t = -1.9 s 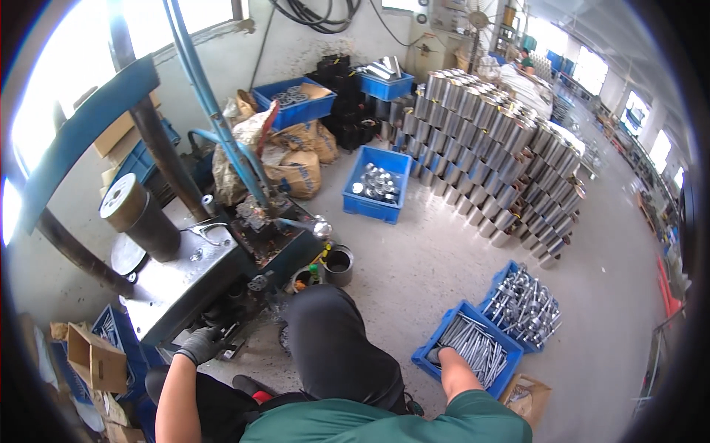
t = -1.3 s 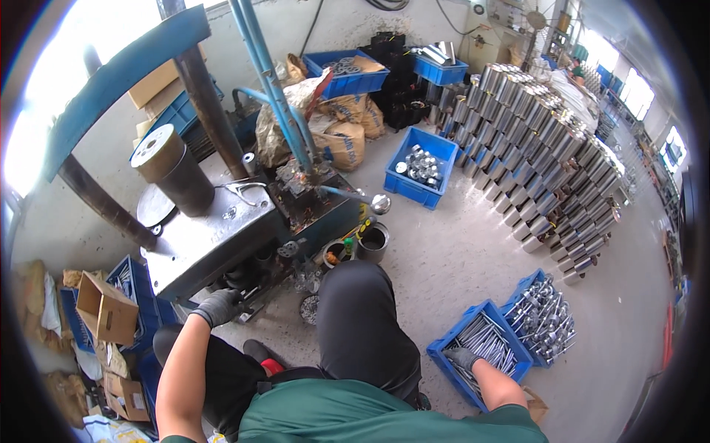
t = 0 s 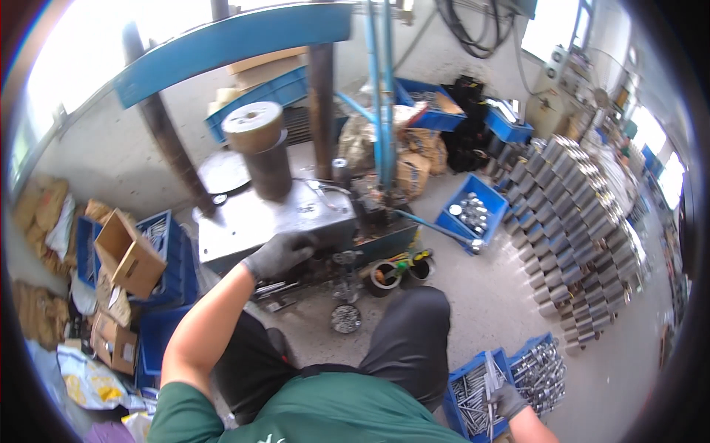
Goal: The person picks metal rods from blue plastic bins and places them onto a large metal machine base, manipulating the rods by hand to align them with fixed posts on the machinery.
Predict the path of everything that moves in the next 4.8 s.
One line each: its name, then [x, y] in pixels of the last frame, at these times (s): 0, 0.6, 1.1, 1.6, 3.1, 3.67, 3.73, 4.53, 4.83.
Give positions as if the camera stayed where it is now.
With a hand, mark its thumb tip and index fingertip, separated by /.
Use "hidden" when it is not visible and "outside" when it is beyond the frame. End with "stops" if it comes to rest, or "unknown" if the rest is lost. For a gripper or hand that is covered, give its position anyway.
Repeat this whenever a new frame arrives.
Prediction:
bunch of steel rods: [493, 379] [270, 172] [232, 188] [234, 202] [247, 216] stops
metal circlip pliers: [328, 195] [328, 195] [328, 195] [328, 195] [328, 195] [327, 184] [324, 184] [357, 197] [317, 217]
left hand: [312, 252]/[316, 245] [236, 193]/[246, 183] [224, 185]/[238, 170] [217, 185]/[228, 172] [244, 214]/[242, 208] [236, 230]/[224, 214] [239, 232]/[225, 216] [208, 205]/[203, 195] [225, 206]/[222, 202]
right hand: [492, 402]/[487, 391] [280, 205]/[281, 185] [249, 189]/[255, 180] [244, 205]/[246, 190] [289, 206]/[273, 201] [332, 192]/[336, 182] [331, 191]/[336, 181] [359, 180]/[352, 180] [312, 221]/[311, 209]

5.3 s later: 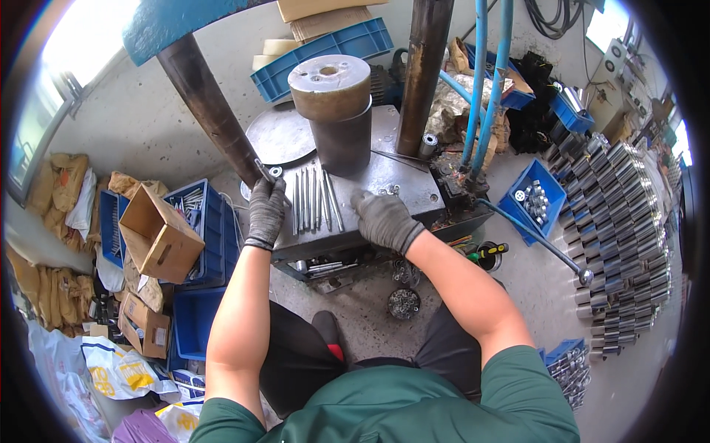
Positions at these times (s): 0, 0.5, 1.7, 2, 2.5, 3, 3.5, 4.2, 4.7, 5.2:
metal circlip pliers: hidden hidden [461, 254] [450, 238] [484, 205] [426, 216] [407, 219] [444, 200] [451, 199] [442, 214]
steel rod: [271, 179] [352, 186] [358, 197] [366, 194] [342, 200] [357, 209] [359, 206] [386, 204] [386, 204] [388, 214]
left hand: [281, 180]/[282, 178] [332, 202]/[346, 183] [388, 216]/[394, 199] [381, 212]/[386, 206] [360, 207]/[358, 204] [376, 208]/[377, 212] [381, 206]/[377, 213] [381, 214]/[383, 209] [378, 219]/[375, 203] [376, 223]/[381, 210]
right hand: [363, 214]/[358, 206] [372, 243]/[367, 227] [416, 220]/[425, 209] [405, 213]/[417, 200] [457, 188]/[452, 181] [434, 244]/[427, 198] [439, 238]/[414, 217] [449, 220]/[443, 192] [457, 217]/[451, 193] [453, 227]/[441, 202]

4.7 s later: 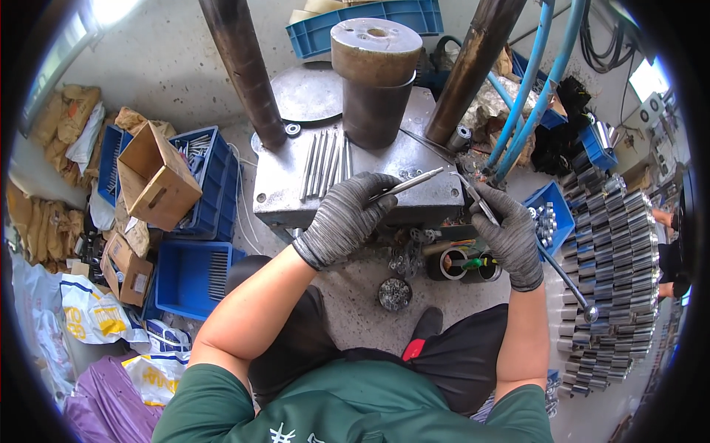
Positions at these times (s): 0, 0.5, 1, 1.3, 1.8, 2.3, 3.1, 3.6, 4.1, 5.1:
metal circlip pliers: [477, 197] [466, 211] [430, 233] [430, 232] [427, 229] [422, 228] [422, 204] [427, 195] [447, 155] [445, 183]
steel rod: [404, 186] [404, 198] [417, 205] [413, 204] [413, 200] [407, 193] [362, 166] [355, 168] [390, 177] [398, 188]
left hand: [393, 200]/[392, 183] [390, 205]/[397, 192] [400, 209]/[415, 199] [387, 211]/[413, 198] [386, 211]/[411, 193] [380, 201]/[406, 188] [366, 184]/[372, 160] [362, 183]/[369, 164] [399, 190]/[400, 177] [416, 192]/[415, 194]
right hand: [475, 217]/[474, 191] [469, 227]/[462, 198] [436, 252]/[425, 223] [435, 251]/[422, 224] [436, 248]/[424, 218] [427, 252]/[416, 217] [426, 213]/[422, 195] [425, 200]/[428, 193] [434, 171]/[436, 158] [422, 194]/[429, 175]

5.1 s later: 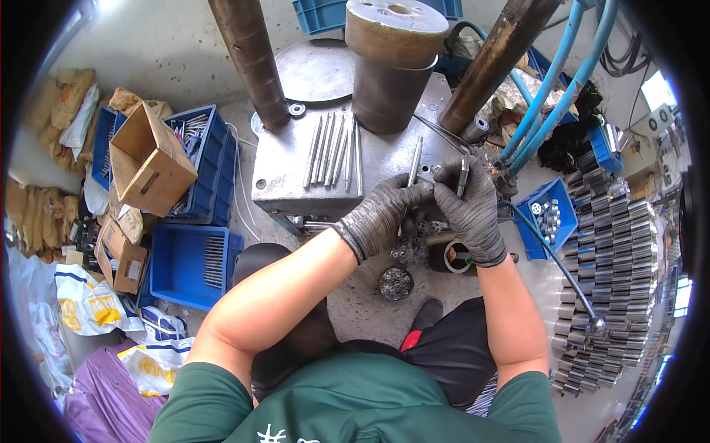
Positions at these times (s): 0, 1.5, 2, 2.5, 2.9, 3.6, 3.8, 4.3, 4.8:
metal circlip pliers: [463, 177] [438, 199] [475, 181] [478, 184] [471, 196] [447, 213] [448, 213] [445, 218] [467, 185]
steel rod: [412, 178] [384, 160] [421, 169] [417, 169] [416, 181] [420, 196] [420, 200] [409, 206] [293, 139]
left hand: [432, 184]/[429, 186] [402, 170]/[397, 175] [403, 181]/[410, 163] [401, 183]/[410, 160] [401, 186]/[410, 174] [416, 191]/[418, 193] [419, 191]/[424, 197] [408, 188]/[422, 200] [294, 148]/[298, 131]
right hand: [437, 188]/[447, 167] [460, 211]/[443, 181] [472, 199]/[472, 172] [476, 202]/[474, 175] [474, 211]/[467, 185] [451, 230]/[443, 203] [449, 226]/[443, 200] [450, 246]/[434, 212] [456, 205]/[457, 184]

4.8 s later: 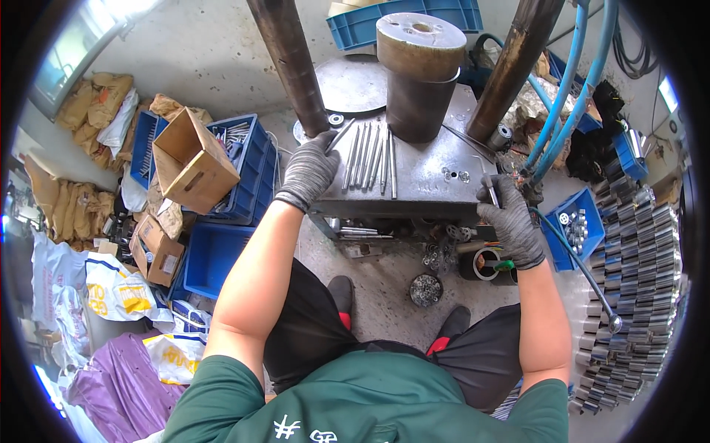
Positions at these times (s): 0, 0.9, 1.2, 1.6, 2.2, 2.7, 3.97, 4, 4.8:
metal circlip pliers: [490, 188] [447, 188] [456, 185] [458, 170] [478, 156] [479, 155] [477, 200] [477, 200] [453, 196]
steel rod: [331, 145] [307, 150] stops
steel rod: [351, 157] [351, 157] [351, 157] [330, 150] [334, 141] [373, 148] [437, 179] [436, 177] [399, 170]
left hand: [331, 153]/[334, 138] [338, 157]/[339, 141] [346, 162]/[337, 141] [337, 158]/[335, 139] [358, 134]/[361, 122] [400, 150]/[402, 140] [455, 198]/[451, 188] [453, 199]/[450, 189] [417, 170]/[414, 169]
right hand: [480, 207]/[480, 188] [462, 196]/[457, 182] [460, 194]/[458, 182] [456, 180]/[463, 170] [470, 170]/[476, 160] [469, 170]/[472, 161] [460, 198]/[454, 175] [460, 198]/[455, 176] [470, 216]/[458, 182]

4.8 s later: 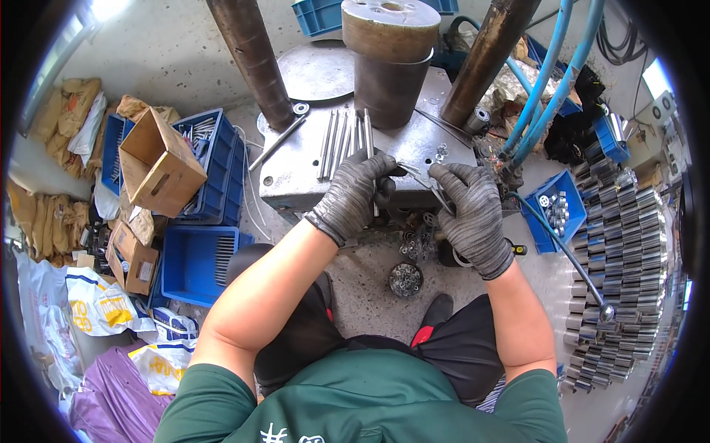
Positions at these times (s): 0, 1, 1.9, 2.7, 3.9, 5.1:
metal circlip pliers: [432, 186] [443, 185] [479, 177] [440, 202] [421, 202] [473, 145]
steel rod: [371, 162] [383, 149] [401, 168] [401, 185] [396, 161] [355, 139]
left hand: [392, 159]/[388, 158] [398, 156]/[398, 163] [398, 180]/[397, 165] [394, 182]/[405, 176] [376, 163]/[402, 154] [379, 151]/[382, 129]
right hand: [450, 206]/[436, 170] [458, 199]/[445, 168] [477, 196]/[473, 167] [450, 223]/[438, 193] [424, 230]/[412, 196] [455, 161]/[461, 153]

